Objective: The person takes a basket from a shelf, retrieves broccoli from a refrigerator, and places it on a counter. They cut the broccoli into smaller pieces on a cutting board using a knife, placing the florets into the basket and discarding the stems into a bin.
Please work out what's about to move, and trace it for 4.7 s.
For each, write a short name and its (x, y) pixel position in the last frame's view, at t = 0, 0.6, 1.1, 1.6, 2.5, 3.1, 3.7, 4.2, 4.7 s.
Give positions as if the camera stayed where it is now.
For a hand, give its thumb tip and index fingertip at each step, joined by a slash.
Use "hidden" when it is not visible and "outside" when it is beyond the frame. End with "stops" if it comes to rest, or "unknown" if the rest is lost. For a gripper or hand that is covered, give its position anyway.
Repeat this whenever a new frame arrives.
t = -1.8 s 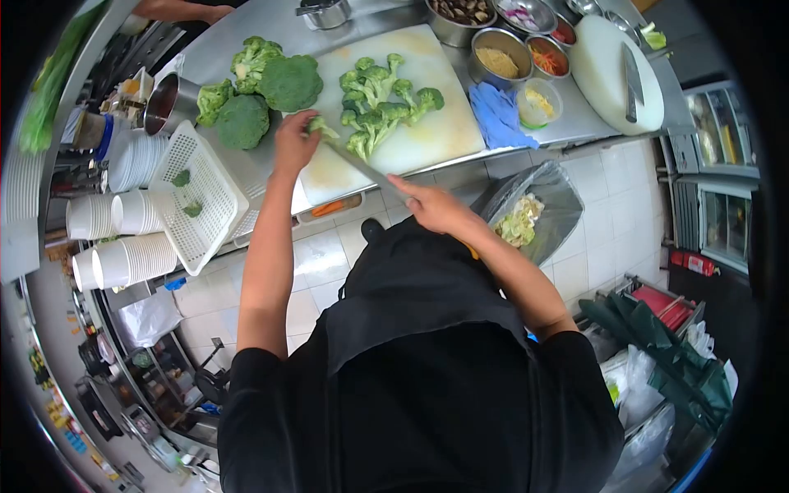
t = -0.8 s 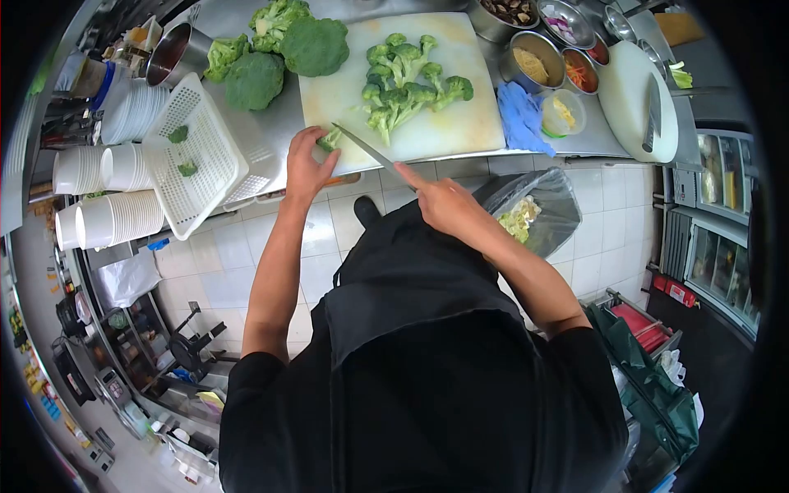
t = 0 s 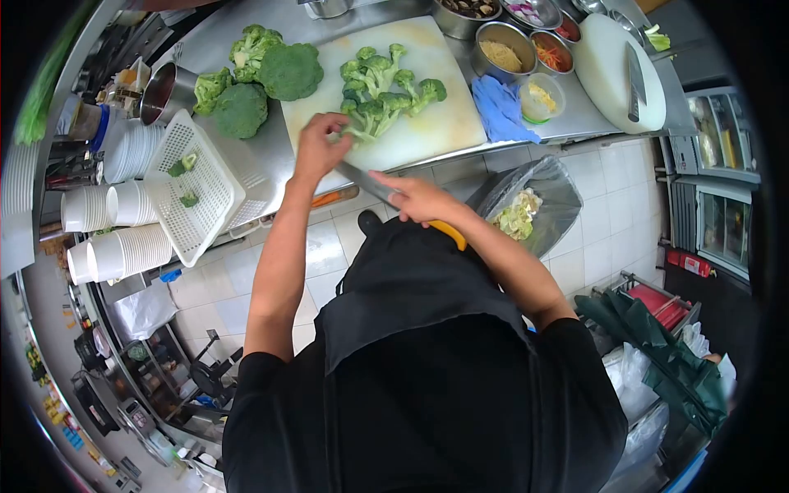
kitchen knife with yellow handle: (376, 187) (369, 167) (369, 172) (373, 177) (382, 164) (369, 165) (361, 174) (392, 149) (374, 156)
broccoli floret: (346, 128) (313, 137) (316, 164) (250, 163) (193, 168) (193, 168) hidden hidden hidden
broccoli floret: hidden hidden hidden hidden (311, 137) (312, 143) (195, 171) hidden hidden
broccoli floret: hidden hidden hidden hidden (353, 91) (353, 91) (353, 91) (317, 105) (316, 124)
left hand: (343, 134)/(344, 118) (315, 141)/(309, 129) (322, 174)/(307, 163) (262, 166)/(239, 156) (314, 147)/(305, 136) (317, 148)/(300, 142) (247, 127)/(231, 113) (319, 116)/(312, 105) (316, 135)/(311, 116)
right hand: (396, 196)/(374, 171) (416, 206)/(388, 172) (421, 210)/(395, 178) (421, 210)/(398, 181) (426, 201)/(405, 169) (415, 202)/(390, 170) (407, 203)/(380, 174) (422, 181)/(402, 150) (422, 198)/(395, 162)

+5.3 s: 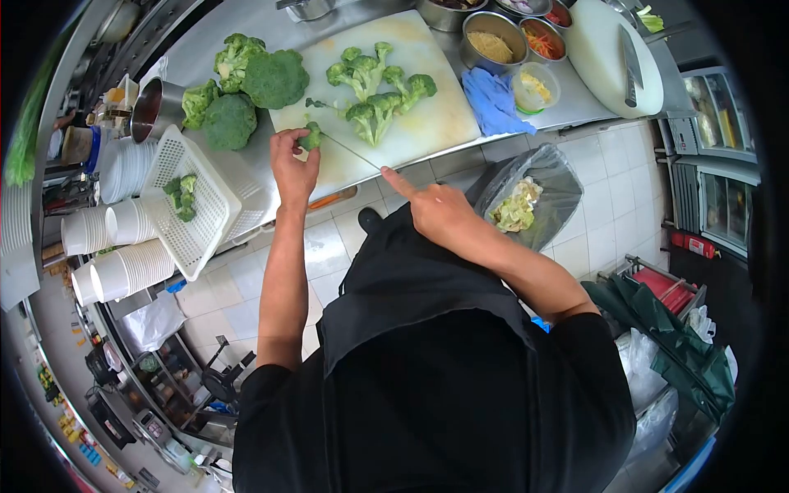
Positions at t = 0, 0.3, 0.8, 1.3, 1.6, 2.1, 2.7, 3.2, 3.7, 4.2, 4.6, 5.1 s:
kitchen knife with yellow handle: (367, 161) (373, 162) (374, 160) (364, 170) (374, 177) (376, 166) (370, 171) (350, 169) (395, 155) (361, 157) (364, 151) (367, 176)
broccoli floret: (311, 136) (299, 138) (302, 144) (306, 156) (196, 179) hidden hidden hidden hidden hidden hidden hidden
broccoli floret: (360, 117) (360, 117) (360, 117) (360, 117) (360, 117) (329, 120) (311, 148) hidden hidden hidden hidden hidden
broccoli floret: (339, 75) (339, 75) (339, 75) (339, 75) (339, 75) (339, 75) (339, 75) (339, 75) (290, 112) (296, 128) (305, 126) (305, 154)
left hand: (315, 149)/(306, 132) (311, 136)/(293, 134) (314, 140)/(298, 147) (301, 146)/(298, 156) (218, 167)/(212, 168) (327, 131)/(324, 112) (315, 151)/(303, 150) (311, 94)/(305, 70) (302, 115)/(286, 111) (309, 131)/(290, 120) (315, 131)/(298, 118) (318, 166)/(299, 166)
right hand: (421, 202)/(390, 167) (423, 201)/(394, 167) (421, 197)/(391, 165) (407, 194)/(379, 167) (422, 205)/(395, 176) (407, 191)/(384, 161) (412, 203)/(387, 173) (388, 187)/(361, 162) (433, 194)/(411, 159) (413, 199)/(382, 162) (410, 196)/(380, 156) (413, 207)/(388, 176)

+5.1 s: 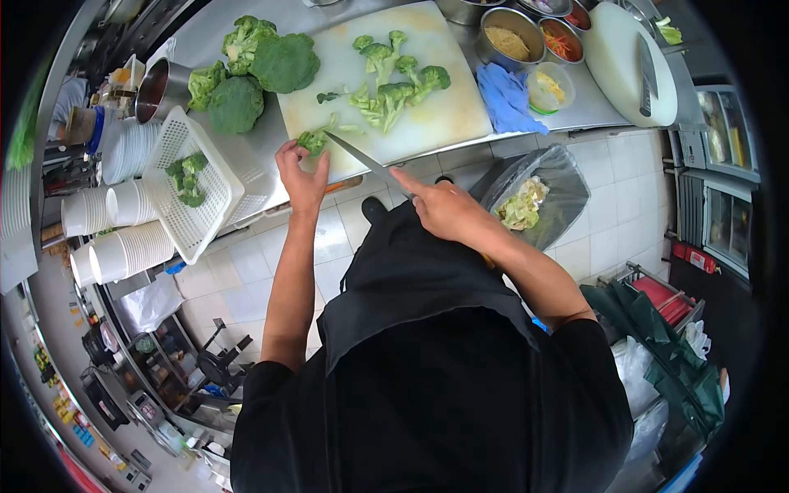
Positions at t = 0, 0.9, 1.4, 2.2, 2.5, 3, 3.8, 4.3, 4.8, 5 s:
kitchen knife with yellow handle: (375, 166) (371, 156) (372, 157) (393, 146) (378, 167) (375, 175) (369, 168) (378, 158) (358, 166) (368, 156)
broccoli floret: (312, 141) (222, 158) (214, 181) (204, 214) stops
broccoli floret: (394, 96) (394, 96) (394, 96) (300, 119) (318, 151) (318, 151) (317, 147) (307, 147) (308, 147) (305, 154)
left hand: (325, 154)/(306, 152) (217, 167)/(221, 152) (193, 171)/(208, 153) (310, 128)/(295, 113) (319, 172)/(307, 158) (319, 170)/(305, 158) (320, 159)/(308, 143) (309, 148)/(302, 141) (310, 152)/(301, 141) (308, 161)/(302, 147)
right hand: (420, 201)/(396, 168) (420, 191)/(396, 157) (422, 195)/(395, 162) (434, 187)/(413, 152) (430, 206)/(405, 172) (428, 207)/(402, 179) (415, 200)/(391, 168) (421, 194)/(395, 163) (414, 207)/(381, 172) (421, 195)/(389, 164)

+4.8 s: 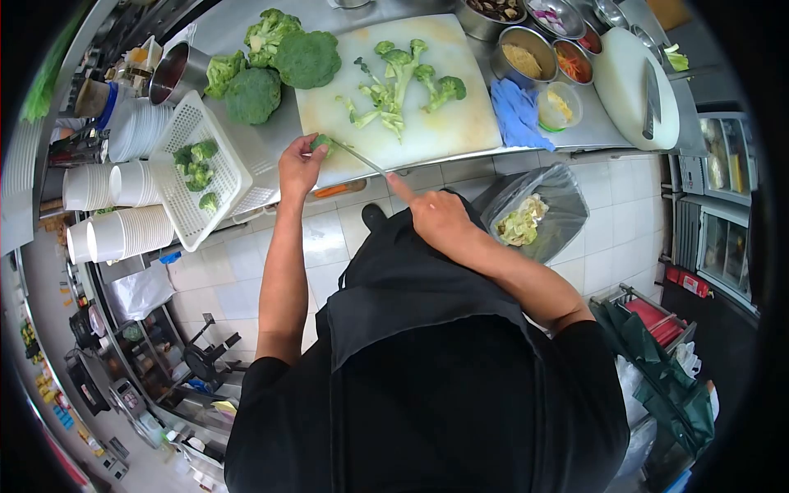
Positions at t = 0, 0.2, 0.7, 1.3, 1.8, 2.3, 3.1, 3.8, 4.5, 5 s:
kitchen knife with yellow handle: (372, 165) (383, 156) (374, 168) (362, 163) (433, 138) (389, 141) (387, 164) (399, 151) (401, 146) (410, 148)
broccoli floret: (399, 63) (399, 63) (399, 63) (399, 63) (328, 69) (319, 103) (330, 152) (258, 140) (225, 177) (225, 177)
broccoli floret: (383, 48) (383, 48) (383, 48) (383, 48) (383, 48) (383, 48) (383, 48) (383, 48) (387, 51) (330, 103)
left hand: (324, 149)/(316, 138) (321, 157)/(316, 143) (326, 158)/(315, 148) (356, 81)/(354, 55) (345, 80)/(335, 59) (334, 106)/(315, 90) (347, 168)/(324, 162) (253, 153)/(253, 141) (377, 53)/(386, 36) (341, 109)/(325, 95)
right hand: (424, 210)/(394, 173) (432, 198)/(403, 166) (432, 211)/(401, 178) (398, 183)/(376, 160) (461, 181)/(450, 148) (434, 189)/(411, 148) (436, 204)/(414, 174) (445, 195)/(425, 161) (430, 174)/(416, 148) (454, 198)/(437, 159)

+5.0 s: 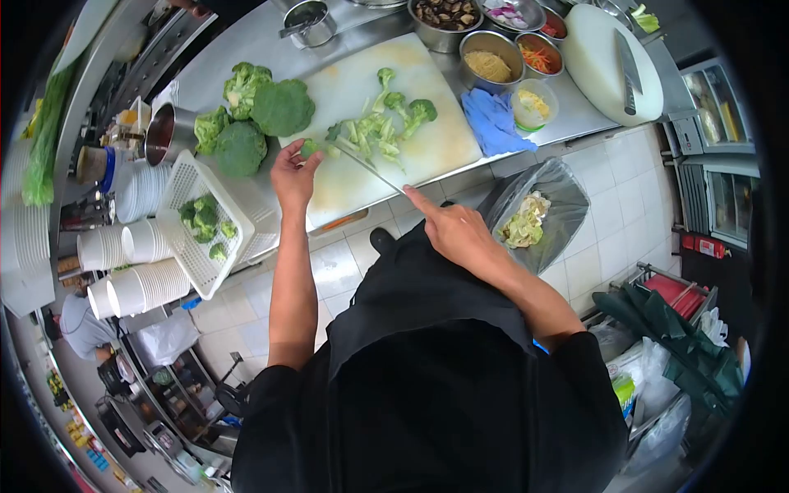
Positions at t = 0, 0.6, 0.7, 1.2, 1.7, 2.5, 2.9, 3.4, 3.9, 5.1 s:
kitchen knife with yellow handle: (386, 182) (361, 179) (364, 184) (368, 196) (371, 197) (396, 184) (392, 184) (366, 195) (375, 202) (371, 193)
broccoli floret: (309, 148) (309, 166) (308, 175) (313, 181) (270, 184) hidden hidden hidden hidden hidden
broccoli floret: (386, 76) (386, 76) (386, 76) (386, 76) (386, 76) (335, 140) (311, 175) (311, 183) hidden hidden
broccoli floret: (394, 101) (394, 101) (394, 101) (394, 101) (394, 101) (394, 101) (394, 101) (394, 101) (394, 101) (316, 171)
left hand: (320, 152)/(304, 141) (320, 169)/(303, 164) (318, 178)/(303, 174) (319, 183)/(308, 188) (262, 194)/(261, 177) (386, 83)/(376, 76) (311, 181)/(302, 170) (312, 191)/(305, 177) (247, 157)/(218, 140) (322, 177)/(313, 166)
right hand: (435, 222)/(413, 188) (408, 212)/(380, 183) (409, 216)/(382, 189) (410, 221)/(386, 197) (419, 225)/(396, 201) (430, 207)/(411, 182) (433, 220)/(414, 191) (408, 216)/(387, 195) (420, 227)/(397, 203) (423, 229)/(394, 197)

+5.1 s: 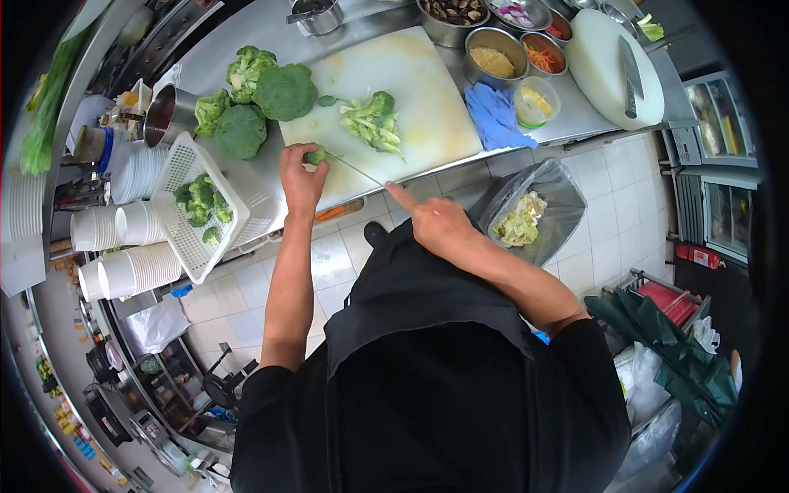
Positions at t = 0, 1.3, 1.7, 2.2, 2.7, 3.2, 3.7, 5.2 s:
kitchen knife with yellow handle: (371, 179) (369, 189) (373, 190) (401, 182) (367, 181) (370, 183) (369, 193) (362, 179)
broccoli floret: (316, 155) (262, 174) hidden hidden hidden hidden hidden hidden
broccoli floret: (382, 104) (382, 104) (382, 104) (316, 108) (308, 158) (311, 173) (309, 176) hidden
left hand: (322, 161)/(313, 149) (241, 186)/(254, 172) (338, 116)/(337, 97) (317, 121)/(318, 99) (311, 162)/(300, 151) (304, 168)/(296, 171) (314, 178)/(300, 164) (282, 197)/(257, 181)
right hand: (422, 217)/(393, 184) (414, 216)/(394, 190) (416, 213)/(394, 190) (437, 213)/(421, 184) (420, 218)/(391, 184) (416, 216)/(395, 187) (410, 215)/(385, 191) (408, 206)/(391, 181)

